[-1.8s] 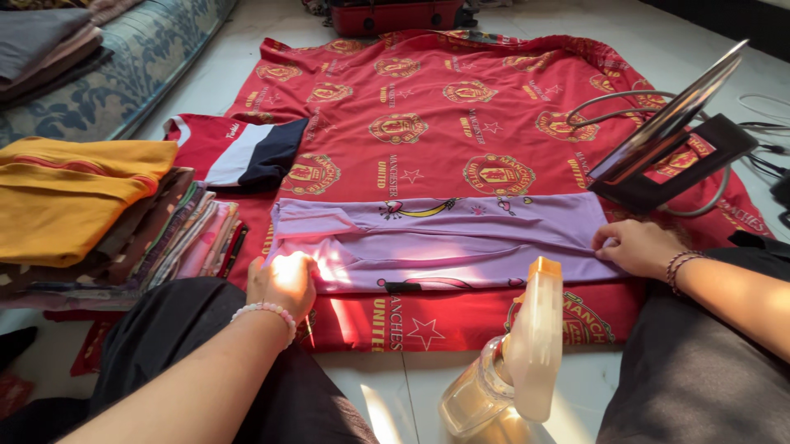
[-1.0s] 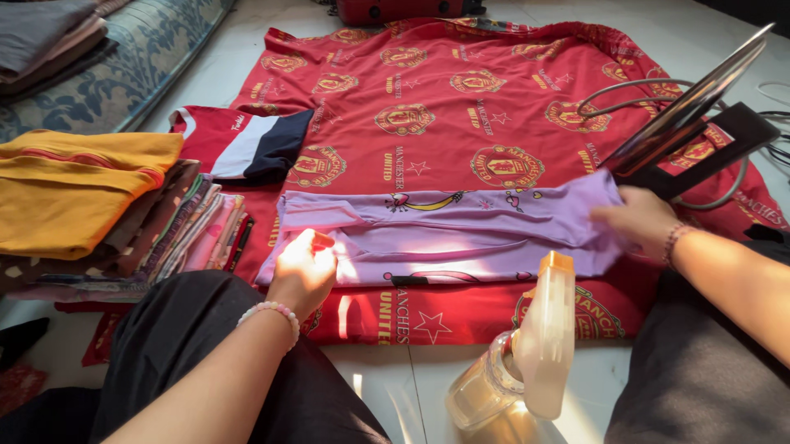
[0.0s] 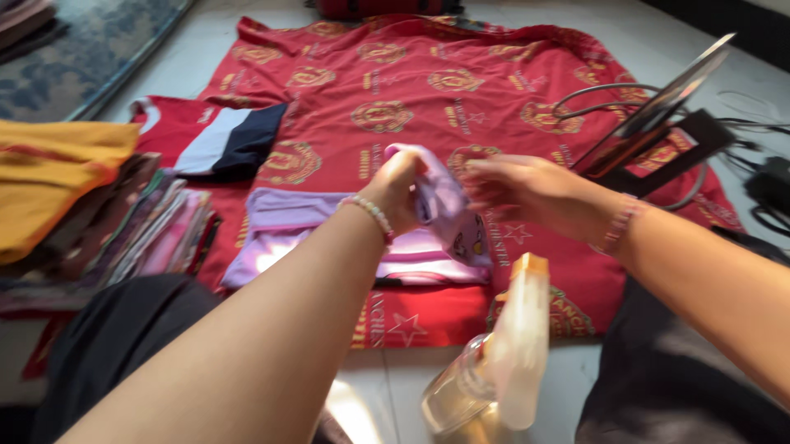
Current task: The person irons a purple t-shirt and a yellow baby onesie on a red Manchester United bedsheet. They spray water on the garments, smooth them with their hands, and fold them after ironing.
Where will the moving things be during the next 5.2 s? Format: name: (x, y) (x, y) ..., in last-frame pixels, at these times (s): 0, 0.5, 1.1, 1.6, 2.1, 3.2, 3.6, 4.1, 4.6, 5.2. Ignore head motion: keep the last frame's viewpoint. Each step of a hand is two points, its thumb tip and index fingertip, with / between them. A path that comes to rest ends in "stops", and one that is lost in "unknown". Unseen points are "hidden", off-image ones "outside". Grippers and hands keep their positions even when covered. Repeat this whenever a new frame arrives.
purple printed t-shirt: (401, 237) (443, 236) (372, 227) (360, 242) (366, 239) (375, 239) (354, 233) (362, 234) (355, 242) (447, 227)
left hand: (426, 164)/(441, 170) (475, 172)/(488, 179) (441, 205)/(423, 221) (459, 228)/(435, 205) (282, 227)/(288, 199) (341, 187)/(349, 161) (454, 251)/(423, 199) (277, 198)/(269, 189) (274, 192)/(245, 179) (378, 220)/(352, 196)
right hand: (483, 171)/(472, 184) (558, 233)/(553, 240) (504, 202)/(516, 200) (481, 174)/(489, 167) (441, 263)/(418, 241) (474, 182)/(466, 185) (460, 192)/(463, 190) (421, 252)/(416, 212) (469, 225)/(474, 211) (541, 189)/(545, 193)

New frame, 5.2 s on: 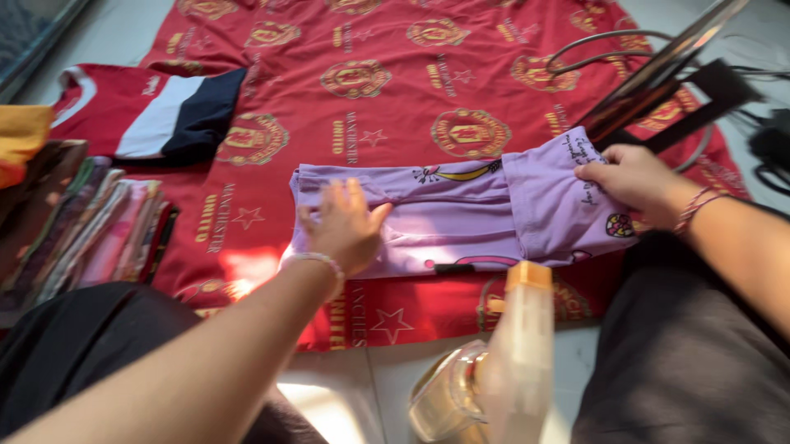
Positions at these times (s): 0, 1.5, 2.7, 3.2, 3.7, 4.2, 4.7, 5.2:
purple printed t-shirt: (463, 212) (384, 221) (380, 222) (381, 221) (382, 224) (351, 120) (428, 223) (436, 216)
left hand: (386, 205)/(356, 177) (318, 203)/(300, 203) (320, 113)/(316, 124) (340, 182)/(332, 165) (367, 191)/(352, 162) (286, 55)/(374, 79) (395, 215)/(372, 208) (403, 225)/(372, 204)
right hand: (572, 168)/(576, 172) (450, 272)/(451, 253) (426, 194)/(441, 173) (426, 277)/(417, 221) (428, 218)/(436, 228) (421, 152)/(388, 147) (493, 244)/(485, 220) (539, 191)/(562, 179)

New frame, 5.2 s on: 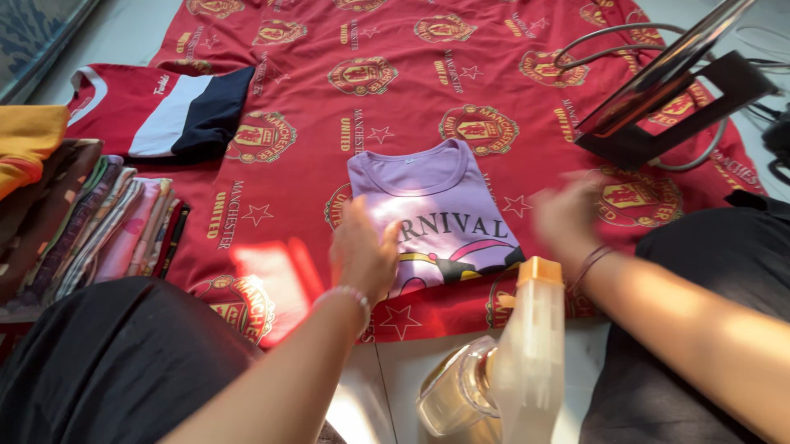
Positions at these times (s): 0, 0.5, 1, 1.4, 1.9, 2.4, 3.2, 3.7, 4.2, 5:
purple printed t-shirt: (432, 216) (429, 233) (424, 265) (441, 252) (423, 246) (390, 225) (401, 222) (436, 229) (438, 223) (423, 220)
black electric iron: (667, 99) (657, 91) (404, 258) (428, 197) (450, 195) (445, 280) (487, 257) (531, 119) (611, 116) (617, 106)
left hand: (398, 226)/(367, 205) (390, 263)/(344, 265) (394, 297)/(373, 306) (397, 312)/(385, 315) (388, 307)/(375, 317) (382, 305)/(365, 319) (370, 287)/(357, 301) (411, 257)/(362, 255) (406, 202)/(403, 216) (379, 192)/(385, 186)
right hand: (536, 189)/(559, 176) (679, 70)/(683, 56) (416, 216)/(416, 187) (406, 170)/(417, 148) (427, 170)/(448, 142) (444, 252)/(438, 221) (450, 237)/(455, 212) (519, 87)/(531, 73) (619, 147)/(630, 134) (478, 201)/(469, 212)

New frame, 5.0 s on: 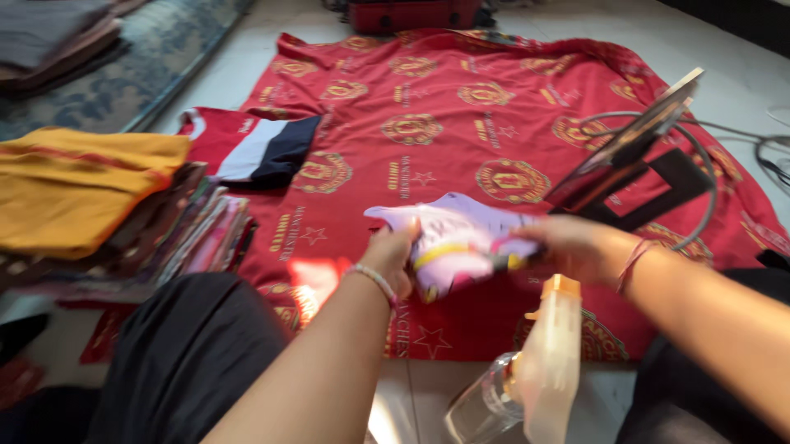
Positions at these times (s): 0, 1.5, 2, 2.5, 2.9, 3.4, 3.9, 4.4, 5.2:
purple printed t-shirt: (457, 241) outside outside (62, 171) stops
pale yellow baby onesie: hidden hidden hidden hidden outside outside outside (588, 26) (424, 131)
left hand: (417, 217)/(422, 213) outside (2, 245)/(8, 237) (405, 218)/(413, 229) (683, 158)/(677, 177) (738, 171)/(711, 185) outside/(767, 155) outside (285, 35)/(299, 22)
right hand: (505, 230)/(496, 240) (65, 124)/(66, 109) (25, 213)/(20, 164) (505, 245)/(491, 243) outside outside outside outside (538, 51)/(536, 61)

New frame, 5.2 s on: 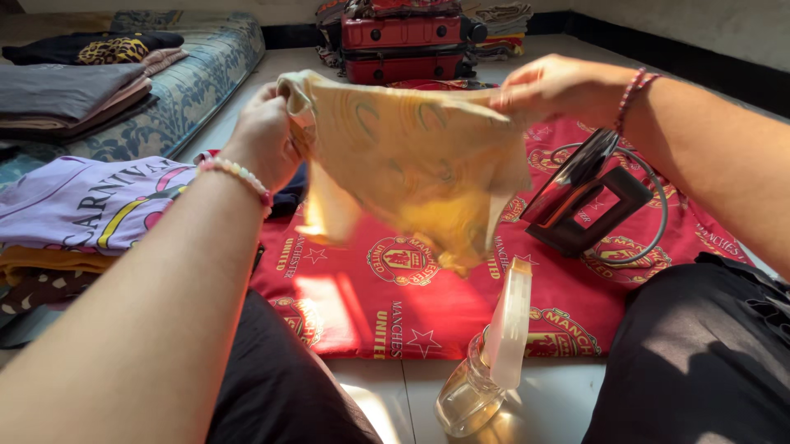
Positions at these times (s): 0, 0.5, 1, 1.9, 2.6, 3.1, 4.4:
pale yellow baby onesie: (407, 166) (423, 280) (411, 281) (423, 90) (409, 269) (413, 272) (406, 82)
left hand: (293, 94)/(305, 84) (337, 285)/(346, 277) (364, 289)/(339, 305) (320, 68)/(337, 62) (370, 319)/(352, 314) (351, 270)/(329, 266) (326, 89)/(347, 92)
right hand: (497, 102)/(497, 110) (538, 242)/(519, 241) (449, 278)/(448, 265) (509, 44)/(504, 38) (446, 270)/(451, 264) (474, 268)/(478, 261) (488, 32)/(475, 30)

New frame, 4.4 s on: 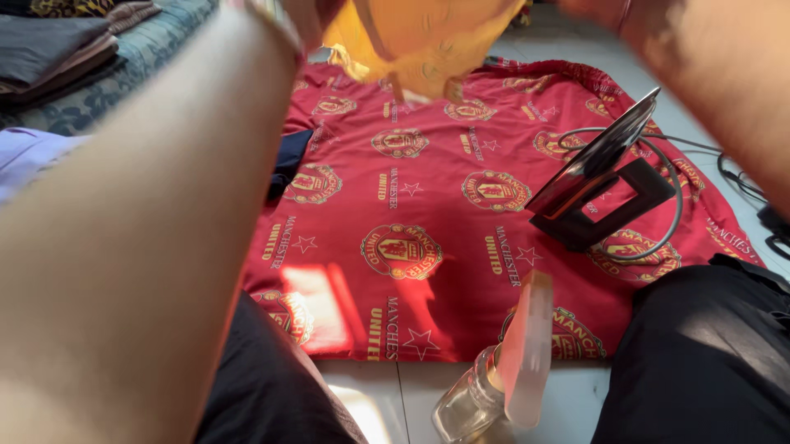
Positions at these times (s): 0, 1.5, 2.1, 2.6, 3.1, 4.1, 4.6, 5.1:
black electric iron: (601, 179) (601, 179) (601, 179) (601, 179) (601, 179) (589, 160) (448, 225) (429, 184)
pale yellow baby onesie: (413, 43) (412, 222) (407, 223) (406, 226) (412, 230) (412, 231) (401, 219) (419, 247)
left hand: (318, 50)/(343, 55) (403, 298)/(394, 306) (340, 233)/(302, 232) (416, 303)/(378, 281) (413, 292)/(412, 272) (336, 236)/(342, 250) (340, 247)/(342, 265) (337, 251)/(337, 264)
right hand: outside (470, 280)/(486, 293) (480, 220)/(481, 213) (469, 304)/(482, 283) (458, 282)/(444, 271) (602, 161)/(609, 156) (418, 218)/(425, 194) (398, 174)/(429, 154)

